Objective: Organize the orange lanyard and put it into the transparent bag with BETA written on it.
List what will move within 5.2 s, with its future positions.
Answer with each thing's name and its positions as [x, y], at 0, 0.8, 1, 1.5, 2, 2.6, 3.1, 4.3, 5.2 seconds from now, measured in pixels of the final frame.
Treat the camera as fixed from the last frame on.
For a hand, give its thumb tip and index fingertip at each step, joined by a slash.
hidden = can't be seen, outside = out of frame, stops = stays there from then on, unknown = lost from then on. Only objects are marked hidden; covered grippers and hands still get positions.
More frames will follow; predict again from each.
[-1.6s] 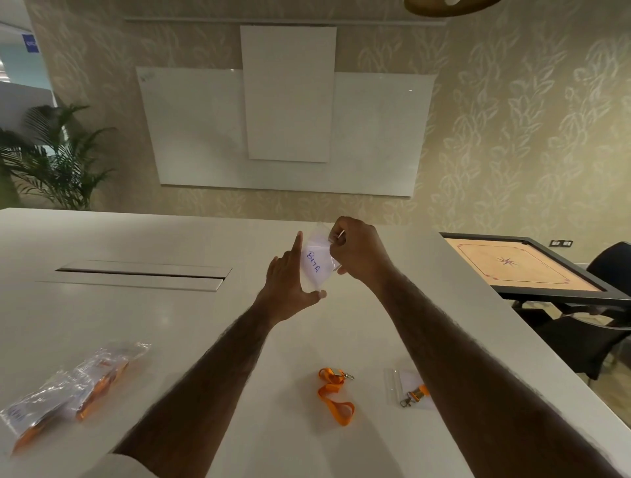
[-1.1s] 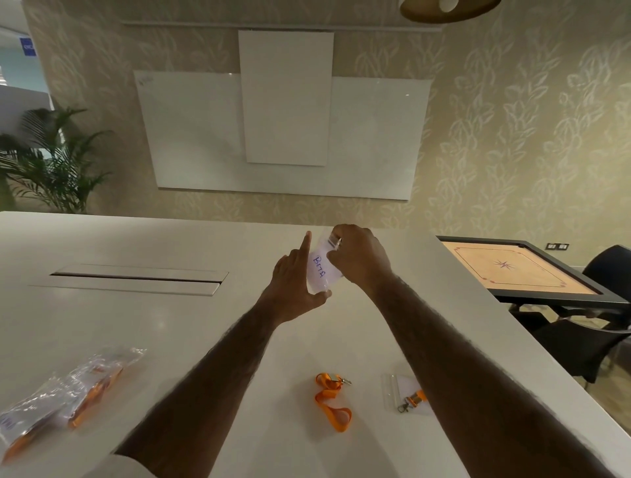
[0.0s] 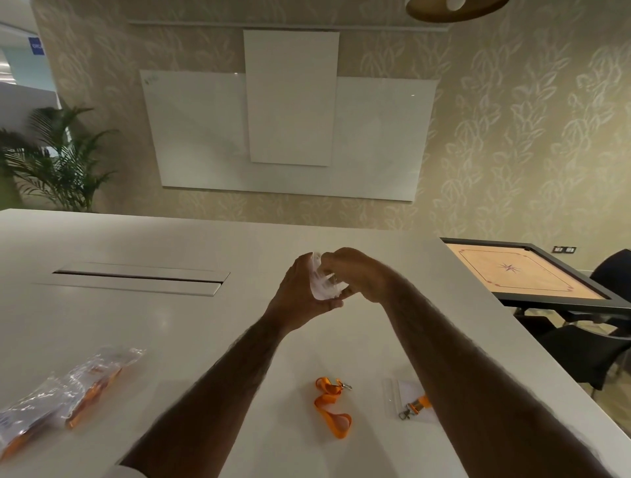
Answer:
badge holder with BETA card: [321, 281] [297, 290] [301, 290] [303, 290] [309, 284] [314, 281] [317, 285] [322, 280] [325, 280]
transparent zip bag: [318, 279] [299, 288] [304, 288] [306, 288] [312, 282] [319, 279] [320, 282] [325, 276] [327, 277]
orange lanyard: [331, 405] [331, 405] [330, 412] [326, 406] [342, 241] [324, 274] [320, 267] [333, 281] hidden
left hand: [343, 301]/[327, 268] [319, 305]/[298, 272] [324, 308]/[302, 275] [326, 307]/[304, 273] [330, 301]/[308, 266] [342, 294]/[324, 260] [336, 293]/[325, 270] [346, 288]/[330, 257] [353, 291]/[327, 257]
right hand: [322, 270]/[318, 277] [335, 333]/[328, 321] [334, 416]/[311, 378] [330, 383]/[327, 388] [339, 249]/[338, 235] [329, 260]/[326, 261] [307, 242]/[321, 262] [335, 260]/[327, 265] [333, 274]/[334, 276]

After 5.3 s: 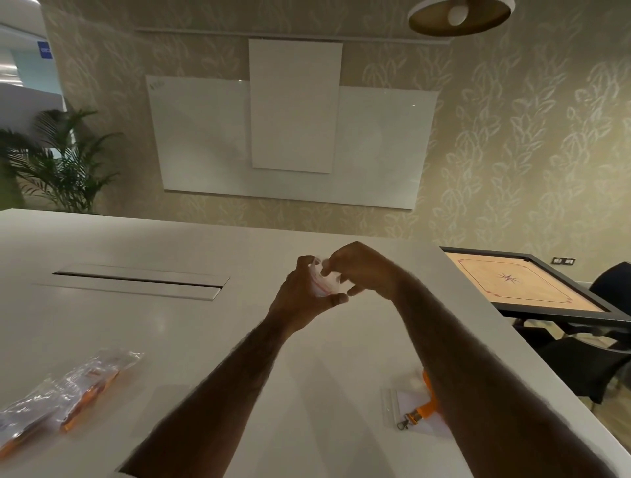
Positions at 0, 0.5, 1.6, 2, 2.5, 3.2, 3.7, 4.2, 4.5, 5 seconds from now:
badge holder with BETA card: [320, 284] [318, 301] [333, 314] [330, 312] [333, 312] [338, 304] [340, 307] [349, 311] [406, 282] [346, 308]
transparent zip bag: [323, 280] [320, 295] [334, 309] [331, 307] [334, 307] [339, 300] [342, 303] [349, 305] [404, 279] [346, 303]
left hand: [349, 296]/[319, 260] [324, 276]/[316, 263] [323, 291]/[322, 292] [326, 284]/[331, 278] [327, 286]/[329, 290] [333, 276]/[335, 282] [340, 274]/[342, 279] [331, 284]/[330, 289] [270, 292]/[270, 296] [335, 288]/[334, 291]
right hand: [326, 273]/[328, 278] [343, 281]/[343, 286] [348, 285]/[345, 286] [348, 285]/[347, 284] [343, 281]/[351, 286] [345, 276]/[351, 281] [356, 282]/[352, 280] [366, 283]/[362, 284] [420, 268]/[418, 266] [360, 285]/[360, 285]

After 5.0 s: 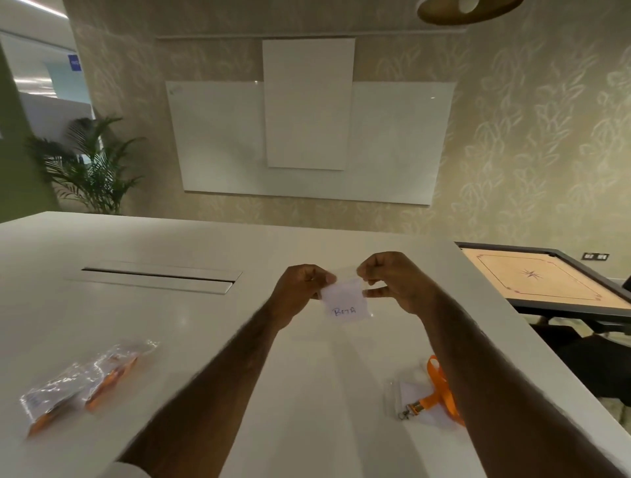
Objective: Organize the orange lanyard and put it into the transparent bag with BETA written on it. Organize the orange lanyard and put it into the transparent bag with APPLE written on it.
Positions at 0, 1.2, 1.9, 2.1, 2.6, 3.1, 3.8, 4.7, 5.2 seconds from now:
badge holder with BETA card: [345, 300] [98, 354] [90, 371] [95, 375] [78, 369] stops
transparent zip bag: [346, 295] [103, 350] [99, 368] [102, 371] [86, 368] stops
transparent zip bag: hidden hidden hidden hidden hidden [189, 393] [281, 363] [362, 328] [348, 312]
left hand: [335, 280]/[334, 283] [91, 318]/[94, 319] [93, 331]/[91, 331] [80, 331]/[77, 328] [140, 339]/[142, 323] [207, 383]/[209, 358] [278, 335]/[281, 331] [344, 311]/[337, 318] [368, 342]/[344, 280]
right hand: [359, 277]/[359, 277] [126, 337]/[128, 335] [119, 345]/[120, 347] [120, 347]/[125, 345] [193, 357]/[196, 349] [211, 384]/[229, 370] [302, 354]/[305, 356] [372, 318]/[364, 319] [362, 314]/[353, 310]

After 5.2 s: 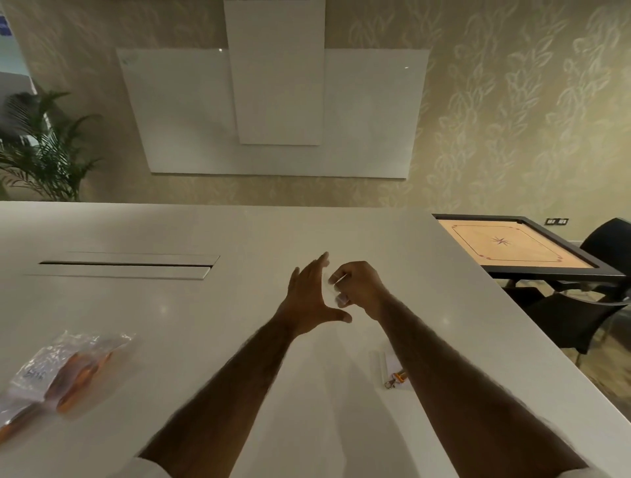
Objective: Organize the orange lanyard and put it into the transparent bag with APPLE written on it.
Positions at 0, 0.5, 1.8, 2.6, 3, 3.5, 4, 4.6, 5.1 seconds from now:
badge holder with APPLE card: [392, 369] [392, 369] [390, 369] [359, 301] [375, 271] [358, 267] [359, 268] [355, 270] [350, 269]
transparent zip bag: [332, 290] [346, 292] [336, 290] [327, 290] [322, 285] [331, 285] [342, 281] [339, 278] [339, 275]
left hand: [354, 318]/[326, 258] [368, 316]/[344, 264] [356, 311]/[336, 271] [345, 311]/[324, 270] [342, 306]/[319, 265] [347, 308]/[326, 262] [360, 305]/[336, 259] [356, 299]/[340, 264] [370, 294]/[366, 259]
right hand: [347, 290]/[336, 287] [348, 284]/[349, 288] [374, 371]/[373, 345] [381, 288]/[373, 291] [378, 256]/[384, 250] [372, 249]/[365, 245] [372, 246]/[360, 244] [355, 266]/[360, 256] [348, 269]/[348, 261]

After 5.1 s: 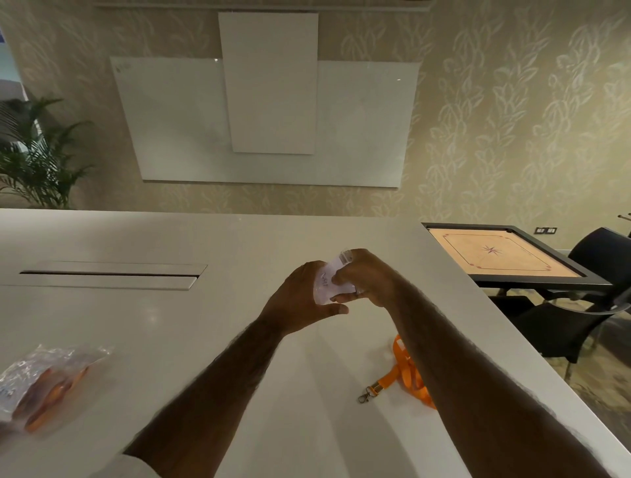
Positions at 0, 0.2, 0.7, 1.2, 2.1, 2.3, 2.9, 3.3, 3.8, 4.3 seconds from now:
badge holder with APPLE card: [333, 281] [330, 281] [336, 283] [340, 289] [346, 281] [346, 280] [342, 287] [340, 284] [335, 281] [329, 290]
left hand: [353, 306]/[349, 271] [352, 303]/[342, 273] [341, 318]/[325, 256] [341, 298]/[353, 266] [327, 291]/[329, 297] [328, 294]/[330, 299] [333, 295]/[336, 300] [339, 306]/[341, 311] [350, 320]/[323, 260] [354, 312]/[325, 268]
right hand: [332, 280]/[332, 273] [333, 283]/[331, 282] [344, 288]/[340, 277] [338, 292]/[344, 289] [350, 277]/[356, 274] [347, 281]/[357, 274] [335, 279]/[343, 283] [330, 282]/[344, 282] [334, 280]/[339, 276] [327, 281]/[326, 284]

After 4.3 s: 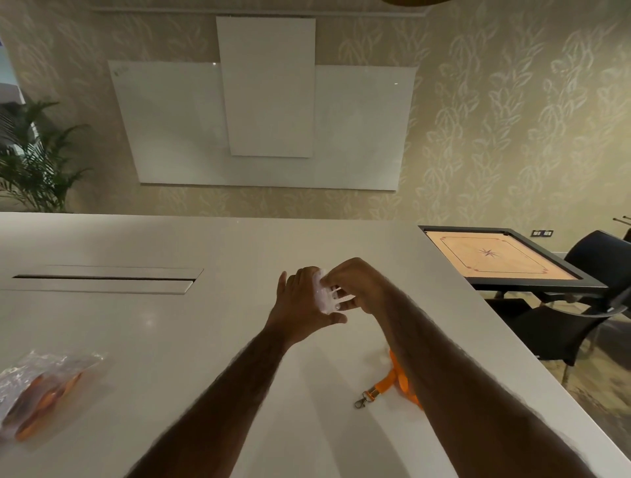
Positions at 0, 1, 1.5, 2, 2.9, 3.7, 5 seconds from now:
orange lanyard: [398, 377] [398, 377] [405, 378] [371, 357] [326, 251] [314, 283] [318, 281]
left hand: [350, 316]/[321, 272] [342, 305]/[316, 267] [352, 319]/[329, 278] [352, 319]/[328, 277] [352, 313]/[326, 271] [347, 305]/[329, 271] [347, 294]/[324, 261]
right hand: [323, 285]/[322, 288] [343, 282]/[331, 286] [372, 359]/[398, 357] [380, 351]/[378, 355] [351, 241]/[344, 245] [323, 274]/[331, 263] [327, 263]/[329, 268]

